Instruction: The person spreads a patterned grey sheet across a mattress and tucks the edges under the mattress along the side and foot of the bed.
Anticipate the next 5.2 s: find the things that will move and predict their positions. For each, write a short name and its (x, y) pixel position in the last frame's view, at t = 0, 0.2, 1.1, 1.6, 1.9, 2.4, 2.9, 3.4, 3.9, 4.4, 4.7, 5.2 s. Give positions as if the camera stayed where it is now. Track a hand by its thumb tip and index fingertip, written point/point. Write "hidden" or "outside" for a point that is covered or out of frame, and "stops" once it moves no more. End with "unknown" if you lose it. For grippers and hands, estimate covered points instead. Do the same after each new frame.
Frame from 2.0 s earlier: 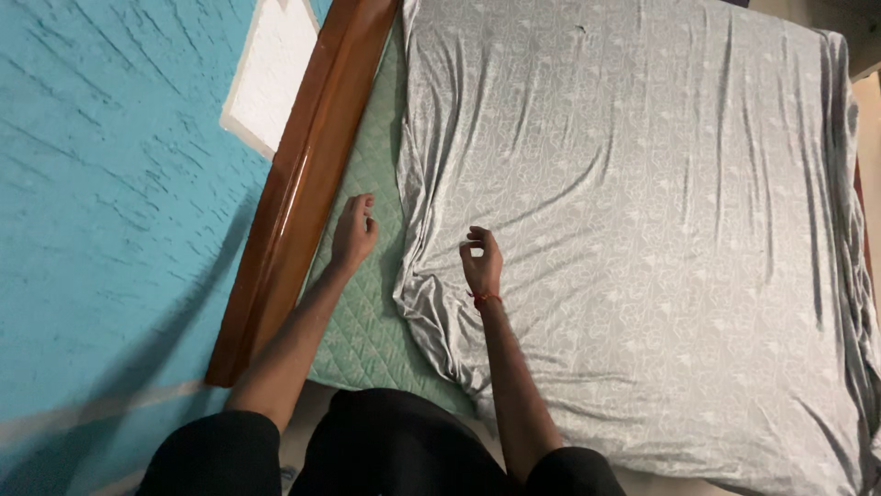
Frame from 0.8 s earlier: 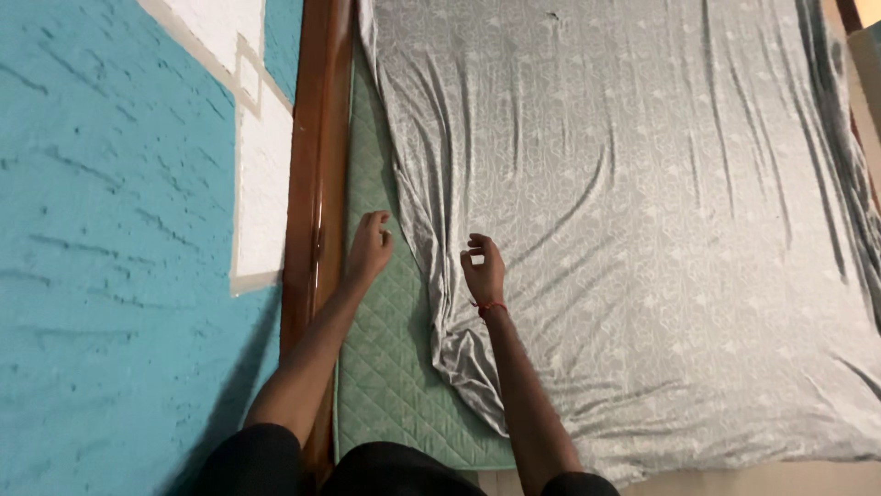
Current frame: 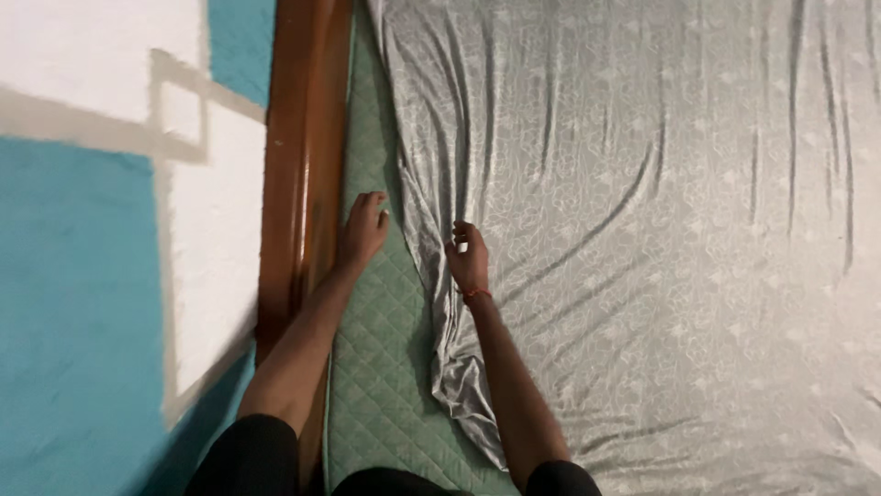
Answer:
grey floral patterned bed sheet: (658, 214) (658, 214) (592, 224) (565, 228) (553, 230) (547, 232) (546, 230) (546, 235) (546, 256) (537, 287) (534, 301) (525, 315)
left hand: (384, 211)/(382, 196) (382, 196)/(381, 175) (403, 201)/(402, 203) (379, 201)/(378, 202) (358, 197)/(355, 194) (352, 192)/(350, 193) (362, 195)/(360, 189) (362, 196)/(362, 191) (387, 266)/(371, 248) (377, 269)/(348, 255) (369, 266)/(350, 261) (365, 291)/(345, 266)
right hand: (449, 242)/(457, 223) (446, 237)/(456, 217) (424, 244)/(428, 234) (403, 249)/(405, 241) (386, 254)/(388, 248) (372, 261)/(380, 247) (391, 260)/(391, 256) (376, 270)/(381, 255) (404, 303)/(409, 298) (400, 306)/(405, 299) (405, 324)/(406, 315) (391, 336)/(388, 323)

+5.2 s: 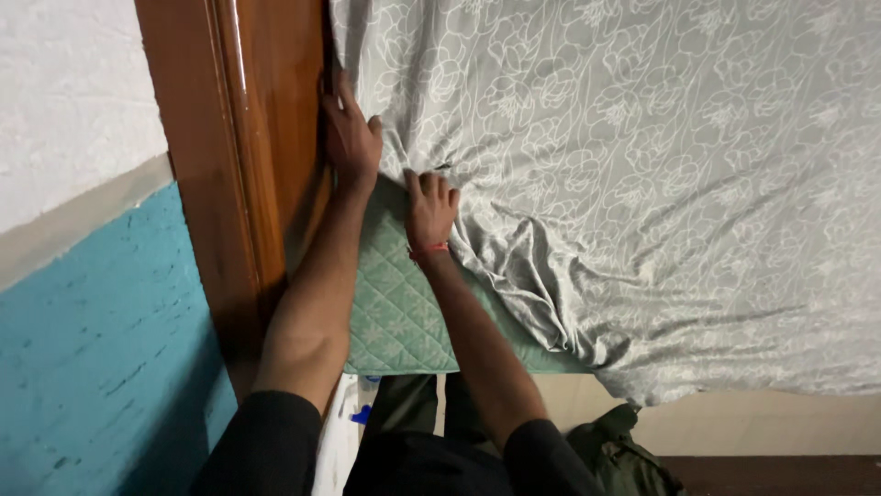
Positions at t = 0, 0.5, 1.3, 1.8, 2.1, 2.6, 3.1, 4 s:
grey floral patterned bed sheet: (628, 168) (619, 184) (605, 198) (605, 200) (614, 203) (609, 210) (607, 221) (613, 227)
left hand: (375, 120)/(340, 74) (354, 124)/(347, 115) (348, 133)/(342, 115) (351, 138)/(345, 108) (386, 186)/(386, 175) (360, 217)/(349, 188) (359, 224)/(351, 203) (367, 242)/(346, 246)
right hand: (415, 191)/(411, 173) (406, 220)/(404, 199) (384, 248)/(382, 238) (359, 250)/(362, 230) (380, 280)/(389, 266) (406, 291)/(404, 284) (392, 292)/(402, 275) (403, 301)/(418, 285)

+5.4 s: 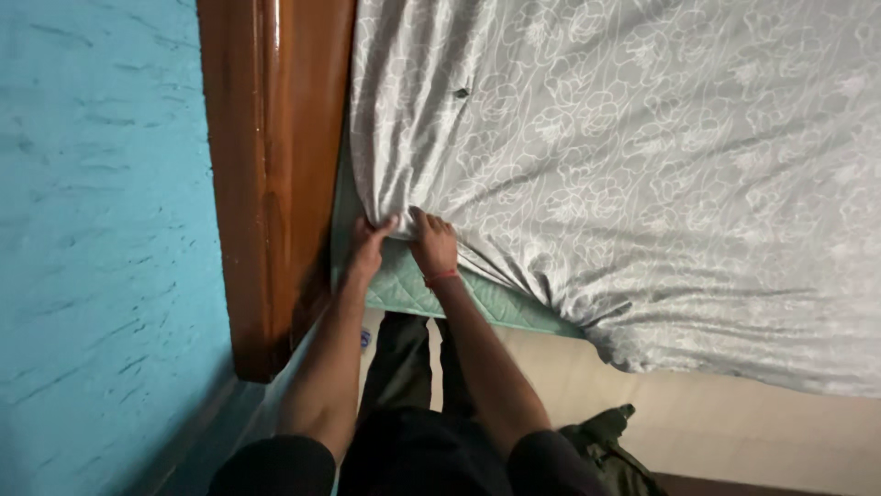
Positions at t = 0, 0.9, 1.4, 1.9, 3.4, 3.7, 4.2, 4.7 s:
grey floral patterned bed sheet: (628, 160) (620, 195) (615, 213) (602, 221) (587, 238) (585, 238) (584, 249) (571, 260)
left hand: (390, 217)/(382, 202) (356, 210)/(350, 220) (365, 230)/(355, 241) (343, 246)/(343, 214) (359, 264)/(345, 249) (359, 264)/(342, 253) (357, 280)/(343, 279) (358, 304)/(352, 299)
right hand: (417, 236)/(412, 209) (425, 267)/(421, 254) (424, 291)/(420, 276) (404, 295)/(398, 281) (398, 309)/(398, 300) (391, 311)/(392, 307) (399, 333)/(402, 324) (378, 340)/(384, 324)

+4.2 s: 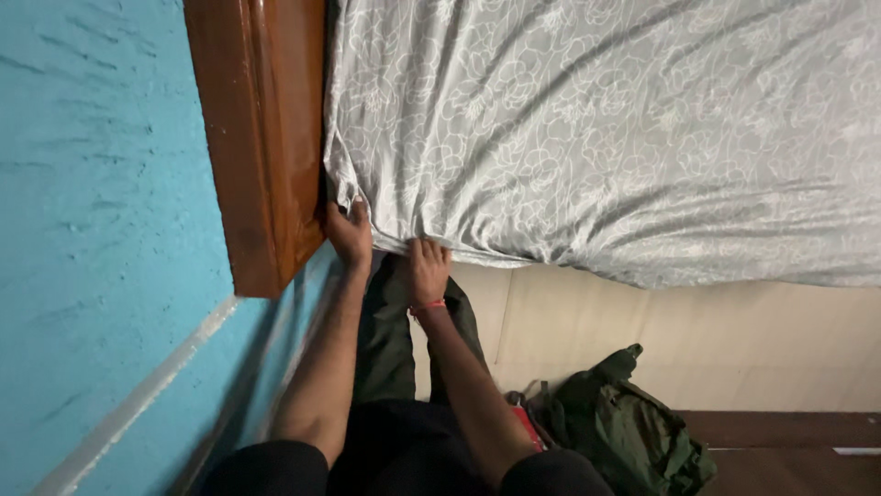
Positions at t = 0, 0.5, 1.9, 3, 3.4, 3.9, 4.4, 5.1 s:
grey floral patterned bed sheet: (603, 131) (589, 146) (569, 182) (565, 185) (561, 190) (559, 187) (560, 189) (549, 200)
left hand: (359, 198)/(342, 201) (361, 226)/(354, 224) (328, 246)/(325, 236) (316, 262)/(302, 253) (328, 266)/(322, 264) (342, 291)/(323, 292) (338, 281)/(320, 283) (329, 289)/(323, 281)
right hand: (410, 250)/(412, 239) (388, 257)/(393, 239) (395, 285)/(400, 258) (395, 300)/(401, 271) (404, 299)/(404, 271) (462, 282)/(468, 261) (493, 280)/(501, 266) (531, 285)/(527, 272)

